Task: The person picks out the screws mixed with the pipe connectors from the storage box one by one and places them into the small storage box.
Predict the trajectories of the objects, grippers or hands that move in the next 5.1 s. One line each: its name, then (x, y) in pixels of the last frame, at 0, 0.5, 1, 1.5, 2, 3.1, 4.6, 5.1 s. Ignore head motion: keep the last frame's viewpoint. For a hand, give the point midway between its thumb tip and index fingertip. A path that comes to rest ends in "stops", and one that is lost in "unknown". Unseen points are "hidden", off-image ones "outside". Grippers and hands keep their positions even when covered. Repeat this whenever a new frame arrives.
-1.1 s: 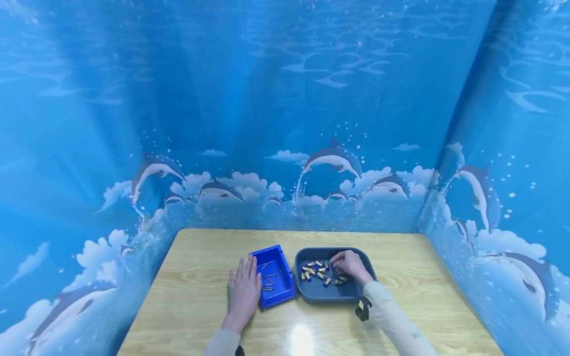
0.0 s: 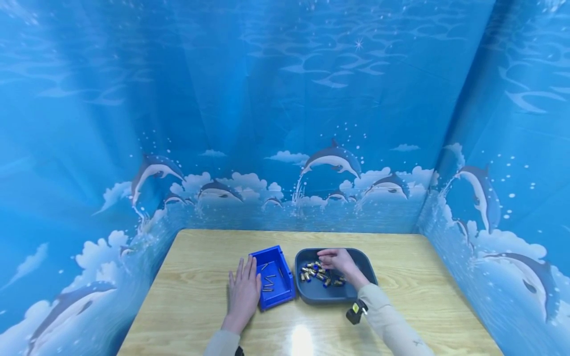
small dark metal screw: (319, 257) (303, 256) (286, 258) (269, 268) (266, 277) hidden hidden hidden
right hand: (319, 258) (304, 255) (284, 259) (270, 270) (266, 277) (265, 268) (339, 269) (340, 276)

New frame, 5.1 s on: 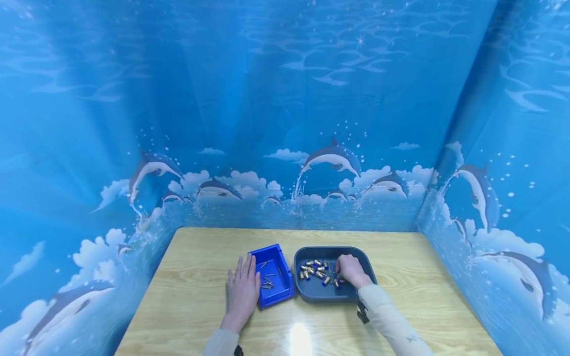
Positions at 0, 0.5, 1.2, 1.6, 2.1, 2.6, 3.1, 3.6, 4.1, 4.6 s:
small dark metal screw: hidden (336, 273) (332, 260) (330, 253) (316, 250) (289, 252) (269, 264) (268, 278) hidden hidden
right hand: (339, 275) (338, 273) (333, 261) (332, 254) (318, 249) (290, 251) (268, 265) (267, 282) (268, 282) (264, 270)

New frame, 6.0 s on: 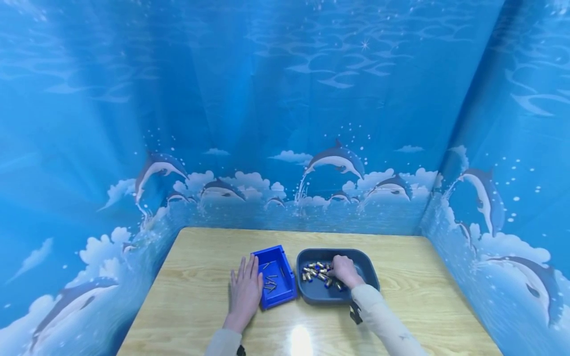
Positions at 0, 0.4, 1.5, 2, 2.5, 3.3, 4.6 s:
small dark metal screw: hidden hidden (329, 261) (314, 254) (285, 256) (267, 274) hidden
right hand: (332, 273) (336, 277) (328, 261) (315, 254) (286, 256) (265, 273) (269, 262)

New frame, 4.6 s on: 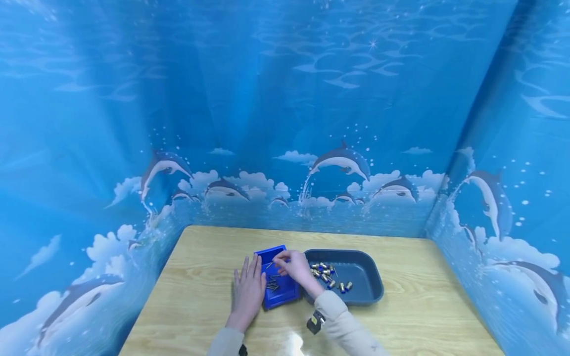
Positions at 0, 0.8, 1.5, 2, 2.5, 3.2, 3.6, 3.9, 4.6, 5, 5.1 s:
small dark metal screw: hidden hidden hidden hidden (339, 278) (338, 268) (335, 263) (326, 258) (285, 256) (269, 268) (269, 269)
right hand: (273, 262) (320, 255) (337, 286) (339, 288) (339, 278) (340, 269) (336, 264) (328, 259) (288, 258) (270, 270) (269, 271)

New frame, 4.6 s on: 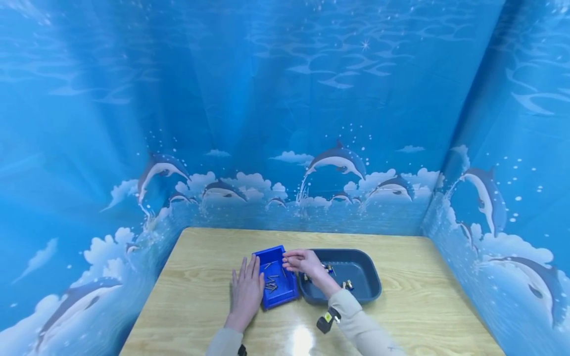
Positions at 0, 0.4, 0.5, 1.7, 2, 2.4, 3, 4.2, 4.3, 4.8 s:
small dark metal screw: (283, 256) (267, 268) (267, 269) hidden hidden hidden hidden hidden hidden hidden
right hand: (286, 258) (268, 270) (268, 271) (265, 271) (267, 262) (290, 252) (327, 257) (336, 272) (335, 271) (330, 264)

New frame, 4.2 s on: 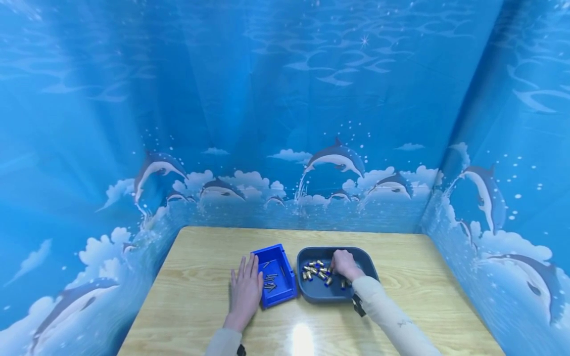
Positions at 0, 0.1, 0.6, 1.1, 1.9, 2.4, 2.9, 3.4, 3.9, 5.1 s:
small dark metal screw: hidden (331, 269) (329, 261) (320, 259) (293, 255) (270, 266) (268, 275) hidden hidden hidden
right hand: (335, 270) (334, 269) (329, 262) (321, 260) (293, 255) (268, 267) (267, 274) (266, 273) (275, 254) (329, 271)

